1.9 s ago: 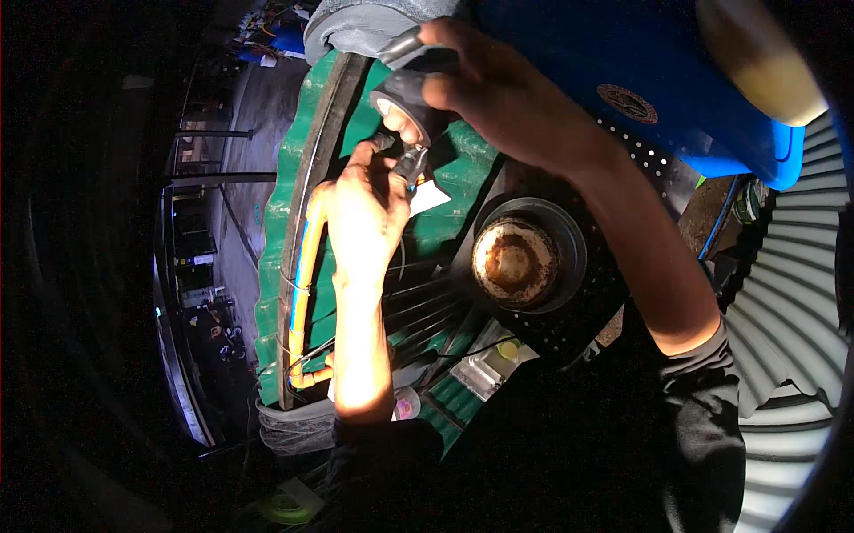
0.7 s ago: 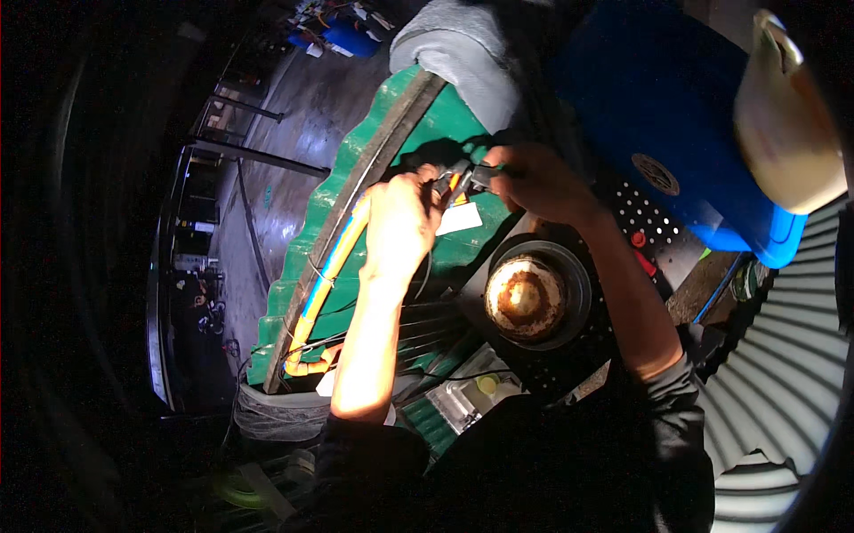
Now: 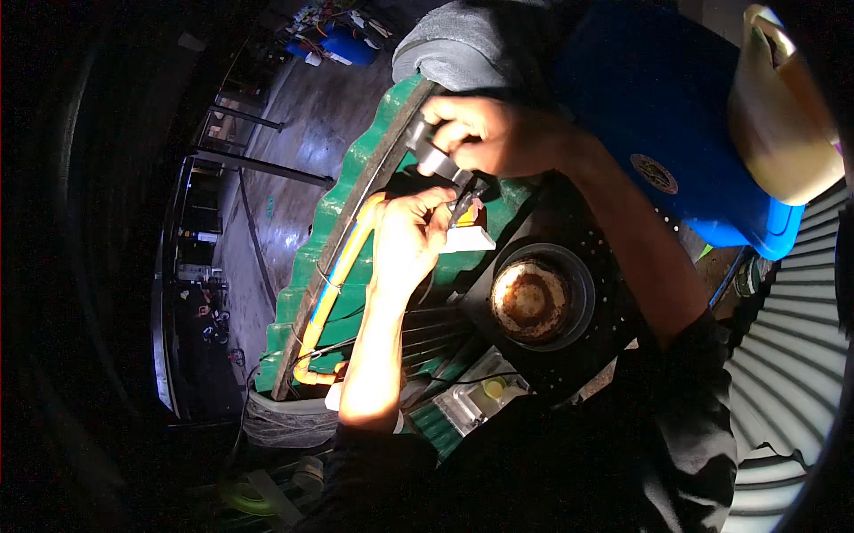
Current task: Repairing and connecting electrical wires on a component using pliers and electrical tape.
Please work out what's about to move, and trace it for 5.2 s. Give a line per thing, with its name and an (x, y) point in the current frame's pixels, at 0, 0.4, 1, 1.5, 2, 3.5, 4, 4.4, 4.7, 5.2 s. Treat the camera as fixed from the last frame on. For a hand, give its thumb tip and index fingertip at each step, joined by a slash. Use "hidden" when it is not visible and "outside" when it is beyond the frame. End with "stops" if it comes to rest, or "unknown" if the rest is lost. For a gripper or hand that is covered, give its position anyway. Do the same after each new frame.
roll of black electrical tape: (440, 163) (498, 195) (507, 201) (503, 187) (461, 160) (443, 173) (433, 192) (421, 181) (425, 172) (458, 242)
bunch of spliced blue and black wires: (463, 204) (462, 176) (455, 203) (425, 197) (434, 175) (446, 194) (417, 170) (411, 172) (416, 175) (411, 182)
left hand: (443, 205)/(451, 200) (442, 181)/(445, 185) (440, 211)/(448, 196) (436, 228)/(432, 201) (439, 198)/(435, 185) (442, 202)/(444, 193) (434, 197)/(434, 183) (429, 189)/(429, 177) (433, 198)/(443, 184) (436, 192)/(441, 188)
right hand: (465, 157)/(432, 134) (535, 162)/(521, 147) (529, 177)/(521, 153) (524, 176)/(521, 155) (477, 133)/(470, 110) (460, 132)/(447, 104) (443, 200)/(458, 127) (438, 183)/(435, 124) (441, 176)/(446, 120) (472, 262)/(475, 201)

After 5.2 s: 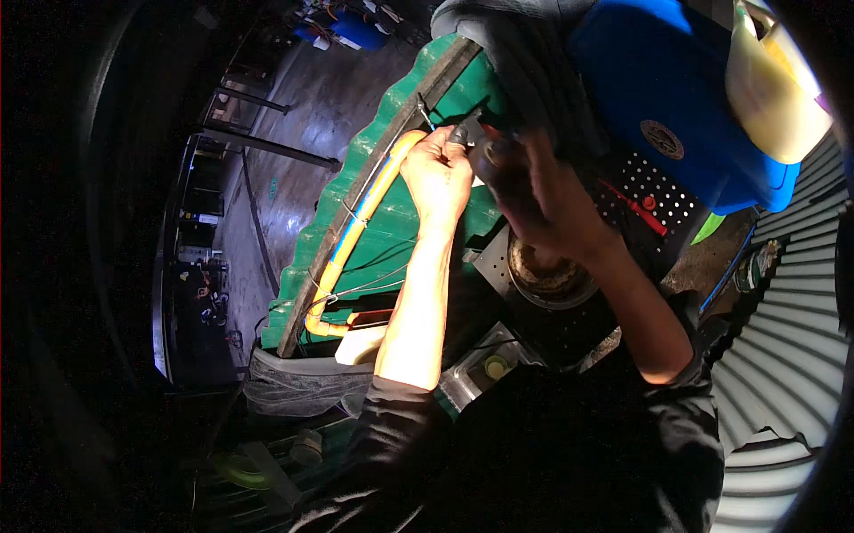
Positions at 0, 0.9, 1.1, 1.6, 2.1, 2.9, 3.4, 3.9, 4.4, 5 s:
roll of black electrical tape: (496, 160) (544, 209) (583, 243) (702, 318) (634, 212) (632, 188) stops
orange outlet box with white cover: (476, 177) (494, 165) (498, 161) (442, 208) (482, 165) (493, 168) stops
bunch of spliced blue and black wires: (440, 129) (473, 187) (448, 191) (389, 200) (425, 176) (493, 134) (481, 147) (481, 147) (479, 132) (468, 132)
strip of black electrical tape: hidden hidden hidden hidden hidden (525, 121) (526, 148) (513, 152) (536, 186) (502, 176)
left hand: (464, 138)/(467, 136) (490, 163)/(511, 156) (466, 189)/(484, 179) (476, 219)/(485, 208) (493, 200)/(505, 187) (515, 121)/(538, 126) (497, 113)/(522, 116) (467, 54)/(465, 24) (477, 144)/(472, 146) (465, 144)/(466, 148)
right hand: (501, 195)/(507, 135) (544, 227)/(555, 187) (585, 252)/(581, 219) (639, 284)/(637, 247) (647, 235)/(644, 192) (527, 161)/(537, 139) (548, 177)/(555, 155) (548, 205)/(551, 192) (543, 215)/(546, 184) (502, 145)/(511, 153)

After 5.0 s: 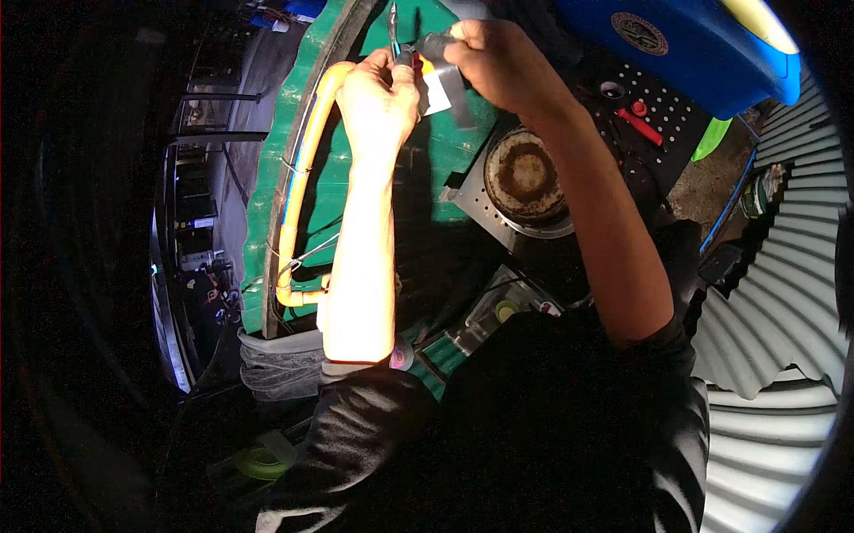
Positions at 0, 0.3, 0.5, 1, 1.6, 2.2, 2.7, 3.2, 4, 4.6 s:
strip of black electrical tape: (454, 91) (462, 38) (447, 42) (433, 35) (430, 39) (429, 41) (429, 48) (425, 29) (411, 27) (423, 32)
left hand: (406, 67)/(410, 71) (409, 64)/(407, 77) (401, 61)/(407, 69) (402, 61)/(414, 54) (402, 67)/(410, 58) (393, 65)/(407, 66) (400, 58)/(407, 64) (398, 69)/(412, 60) (395, 69)/(405, 56) (400, 58)/(403, 70)
right hand: (444, 56)/(460, 64) (453, 8)/(456, 29) (433, 21)/(445, 42) (440, 26)/(454, 27) (441, 22)/(443, 34) (469, 53)/(471, 14) (450, 64)/(455, 29) (447, 3)/outside (417, 18)/outside (463, 33)/(459, 14)

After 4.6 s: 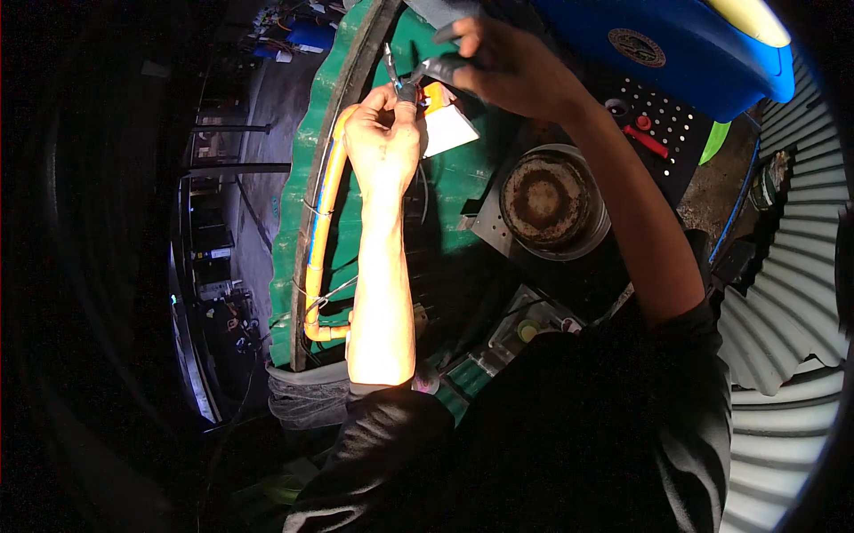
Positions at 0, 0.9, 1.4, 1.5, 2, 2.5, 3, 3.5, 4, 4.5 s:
orange outlet box with white cover: (446, 120) (446, 120) (446, 120) (446, 120) (446, 120) (446, 120) (446, 120) (426, 122) (409, 98) (420, 101)
bunch of spliced blue and black wires: (403, 84) (403, 92) (399, 95) (399, 94) (394, 100) (397, 97) (389, 94) (381, 82) stops
strip of black electrical tape: (424, 71) (416, 71) (429, 77) (429, 74) (426, 91) (423, 75) (407, 78) (424, 58) hidden hidden
left hand: (405, 100)/(410, 112) (396, 113)/(408, 97) (404, 102)/(396, 98) (403, 105)/(395, 101) (396, 107)/(384, 101) (404, 104)/(390, 100) (395, 109)/(371, 102) (451, 306)/(438, 282) (462, 336)/(461, 313) (386, 208)/(379, 190)
right hand: (464, 72)/(458, 51) (427, 72)/(415, 61) (440, 58)/(443, 56) (430, 60)/(429, 46) (461, 85)/(445, 44) (441, 48)/(415, 13) (408, 85)/(392, 72) (454, 144)/(464, 127) (421, 92)/(430, 89) (434, 95)/(452, 88)

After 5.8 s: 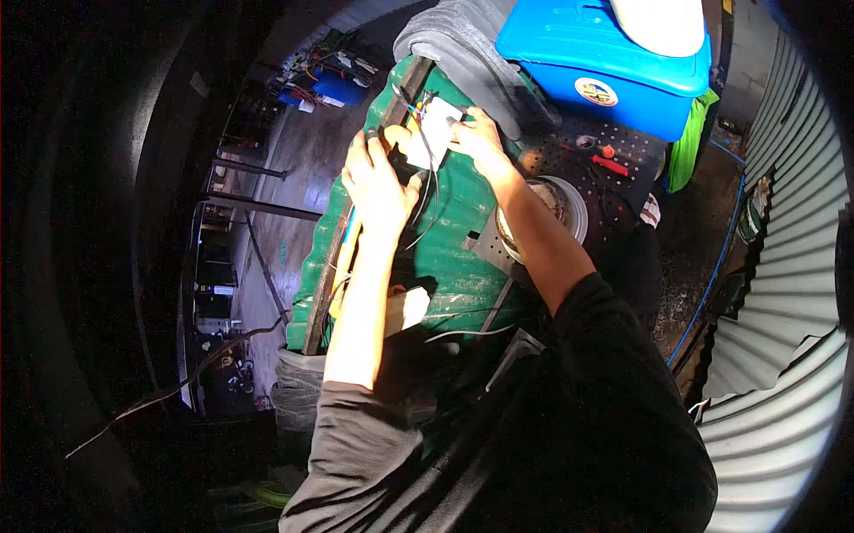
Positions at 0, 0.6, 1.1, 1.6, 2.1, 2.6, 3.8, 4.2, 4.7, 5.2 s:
left hand: (410, 172)/(379, 143) (404, 163)/(382, 132) (407, 165)/(382, 132) (406, 163)/(386, 137) (419, 185)/(401, 154) (451, 351)/(450, 336) (375, 210)/(383, 204) (378, 204)/(384, 198) (473, 374)/(482, 361) (495, 370)/(498, 365)
right hand: (448, 124)/(460, 111) (449, 133)/(458, 121) (458, 137)/(464, 139) (455, 128)/(455, 133) (489, 155)/(487, 151) (495, 231)/(486, 235) (377, 183)/(384, 200) (382, 175)/(386, 188) (571, 251)/(557, 248) (501, 324)/(494, 324)

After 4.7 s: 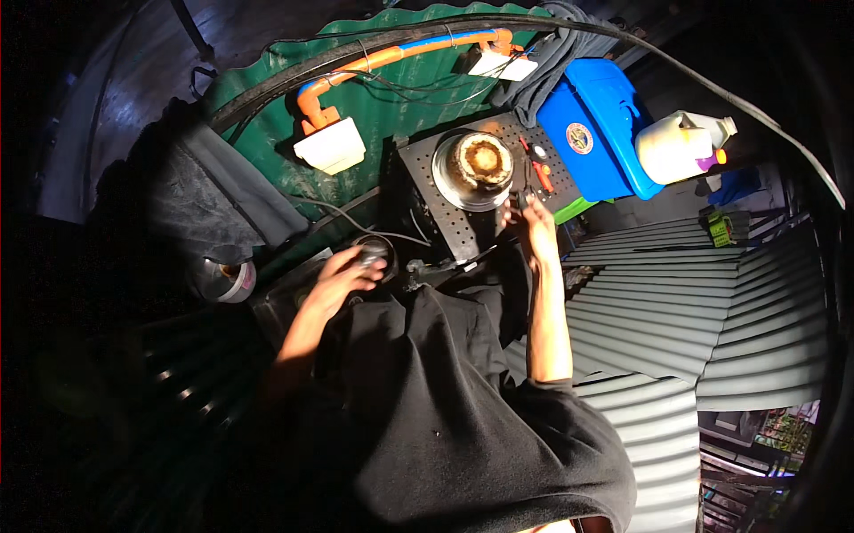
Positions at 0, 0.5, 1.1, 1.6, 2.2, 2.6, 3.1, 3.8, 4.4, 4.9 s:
left hand: (365, 261)/(376, 252) (351, 272)/(354, 269) (325, 344)/(317, 340) (321, 319)/(320, 322) (319, 324)/(320, 323) (325, 317)/(327, 316) (335, 317)/(335, 322) (322, 309)/(322, 306) (320, 318)/(324, 321) (320, 339)/(321, 338)
right hand: (522, 205)/(514, 196) (416, 225)/(410, 222) (514, 244)/(512, 241) (511, 245)/(509, 239) (517, 245)/(515, 237) (519, 245)/(519, 237) (527, 241)/(527, 234) (526, 77)/(519, 72) (525, 55)/(503, 46) (529, 78)/(525, 74)

